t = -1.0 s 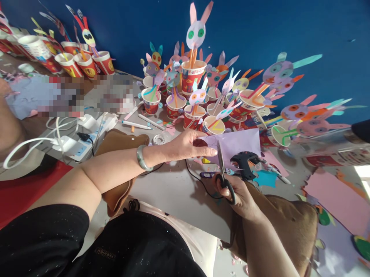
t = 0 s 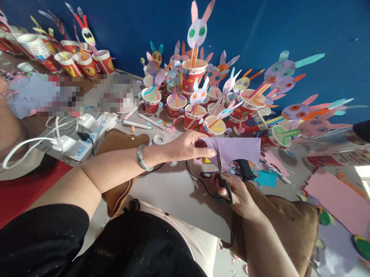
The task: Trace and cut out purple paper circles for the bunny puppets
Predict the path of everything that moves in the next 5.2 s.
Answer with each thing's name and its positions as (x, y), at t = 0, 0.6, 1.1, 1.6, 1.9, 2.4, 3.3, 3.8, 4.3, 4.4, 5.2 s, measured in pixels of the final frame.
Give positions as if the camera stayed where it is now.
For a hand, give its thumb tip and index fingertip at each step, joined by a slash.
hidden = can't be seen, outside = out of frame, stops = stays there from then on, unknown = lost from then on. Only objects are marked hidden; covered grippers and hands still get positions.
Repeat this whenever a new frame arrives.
purple paper sheet: (234, 151) (237, 155) (237, 158) (235, 157) (235, 158) (235, 160) (233, 162) stops
left hand: (222, 157)/(211, 156) (221, 152)/(205, 153) (227, 153)/(207, 151) (223, 153)/(203, 154) (223, 155)/(205, 156) (225, 156)/(206, 155) stops

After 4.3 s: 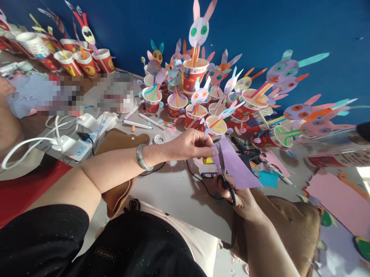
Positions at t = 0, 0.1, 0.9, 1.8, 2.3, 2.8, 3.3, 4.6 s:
black-handled scissors: (223, 175) (223, 175) (223, 176) (223, 178) (222, 189) (223, 180) (221, 179) (225, 178)
purple paper sheet: (235, 165) (235, 165) (234, 165) (238, 167) (215, 144) (214, 153) (208, 153) (216, 155)
left hand: (227, 158)/(211, 155) (228, 158)/(210, 154) (227, 158)/(210, 156) (220, 156)/(210, 154) (207, 134)/(200, 135) (214, 144)/(206, 144) (215, 142)/(209, 141) (215, 147)/(206, 148)
right hand: (222, 190)/(219, 188) (223, 190)/(220, 189) (222, 190)/(217, 189) (223, 193)/(219, 192) (230, 207)/(223, 203) (227, 197)/(222, 196) (224, 196)/(221, 196) (231, 193)/(223, 196)

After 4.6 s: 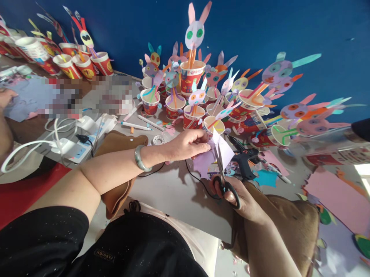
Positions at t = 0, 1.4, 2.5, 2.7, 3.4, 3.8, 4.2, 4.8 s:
black-handled scissors: (223, 178) (237, 181) (239, 177) (241, 181) (224, 180) stops
purple paper sheet: (214, 155) (211, 153) (210, 160) (209, 162) (204, 156) (203, 157) (207, 153) (211, 158)
right hand: (229, 193)/(222, 196) (254, 202)/(234, 203) (249, 193)/(235, 199) (256, 202)/(235, 203) (232, 195)/(225, 201) (229, 194)/(222, 199) stops

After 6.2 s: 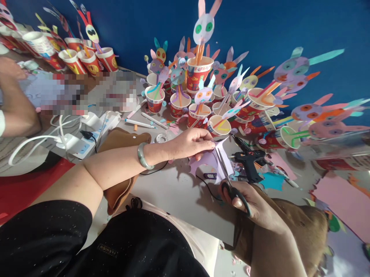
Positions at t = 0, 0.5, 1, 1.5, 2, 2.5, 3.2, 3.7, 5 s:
purple paper sheet: (213, 160) (212, 161) (216, 162) (214, 164) (214, 165) (215, 165) (214, 166) (213, 166) (210, 170)
left hand: (217, 145)/(211, 148) (218, 146)/(211, 150) (216, 149)/(212, 150) (216, 154)/(211, 155) (217, 155)/(212, 156) (216, 155)/(211, 155) (217, 155)/(212, 154) (217, 155)/(211, 155) (216, 162)/(208, 159)

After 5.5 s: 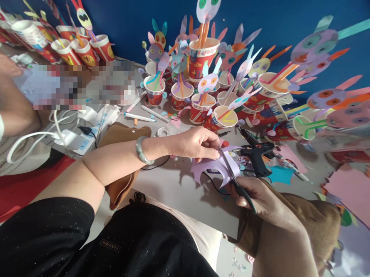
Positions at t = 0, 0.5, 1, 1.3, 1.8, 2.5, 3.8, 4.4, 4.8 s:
black-handled scissors: (234, 180) (234, 180) (235, 179) (235, 179) (236, 179) (236, 181) (284, 167) (271, 177) (273, 177)
purple paper sheet: (216, 165) (216, 165) (216, 165) (217, 164) (217, 164) (220, 169) (231, 159) (227, 176) (226, 181)
left hand: (222, 158)/(212, 156) (224, 158)/(212, 156) (223, 156)/(213, 155) (223, 155)/(214, 154) (221, 155)/(214, 152) (219, 154)/(211, 152) (219, 151)/(215, 149) (220, 133)/(215, 139) (217, 173)/(214, 172)
right hand: (236, 201)/(236, 198) (237, 201)/(238, 199) (238, 199)/(239, 198) (239, 198)/(239, 198) (238, 198)/(238, 198) (238, 198)/(242, 198) (244, 167)/(256, 173) (235, 185)/(247, 184) (238, 182)/(251, 186)

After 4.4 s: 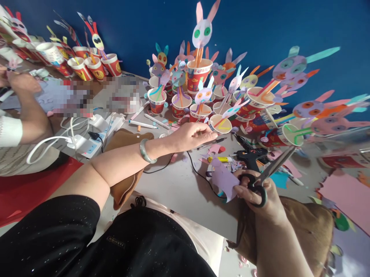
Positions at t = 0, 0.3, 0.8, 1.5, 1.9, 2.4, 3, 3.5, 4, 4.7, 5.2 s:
black-handled scissors: (262, 178) (264, 178) (267, 174) (224, 174) (225, 172) (223, 172) (223, 171) (225, 172) stops
purple paper sheet: (224, 178) (222, 182) (229, 142) (224, 136) (225, 152) (228, 149) (228, 149) (231, 146) (231, 147) stops
left hand: (215, 139)/(211, 144) (214, 174)/(211, 174) (215, 141)/(212, 142) (219, 136)/(213, 135) (224, 151)/(216, 148) (224, 153)/(214, 149) (223, 152)/(214, 150) (224, 153)/(214, 150) (225, 154)/(215, 151) (225, 153)/(215, 150) (227, 159)/(219, 155)
right hand: (231, 186)/(242, 186) (233, 184)/(246, 188) (248, 182)/(245, 184) (223, 187)/(221, 191) (224, 186)/(219, 190) (222, 186)/(216, 191) (221, 185)/(217, 190) (223, 186)/(220, 191) (223, 187)/(223, 191) stops

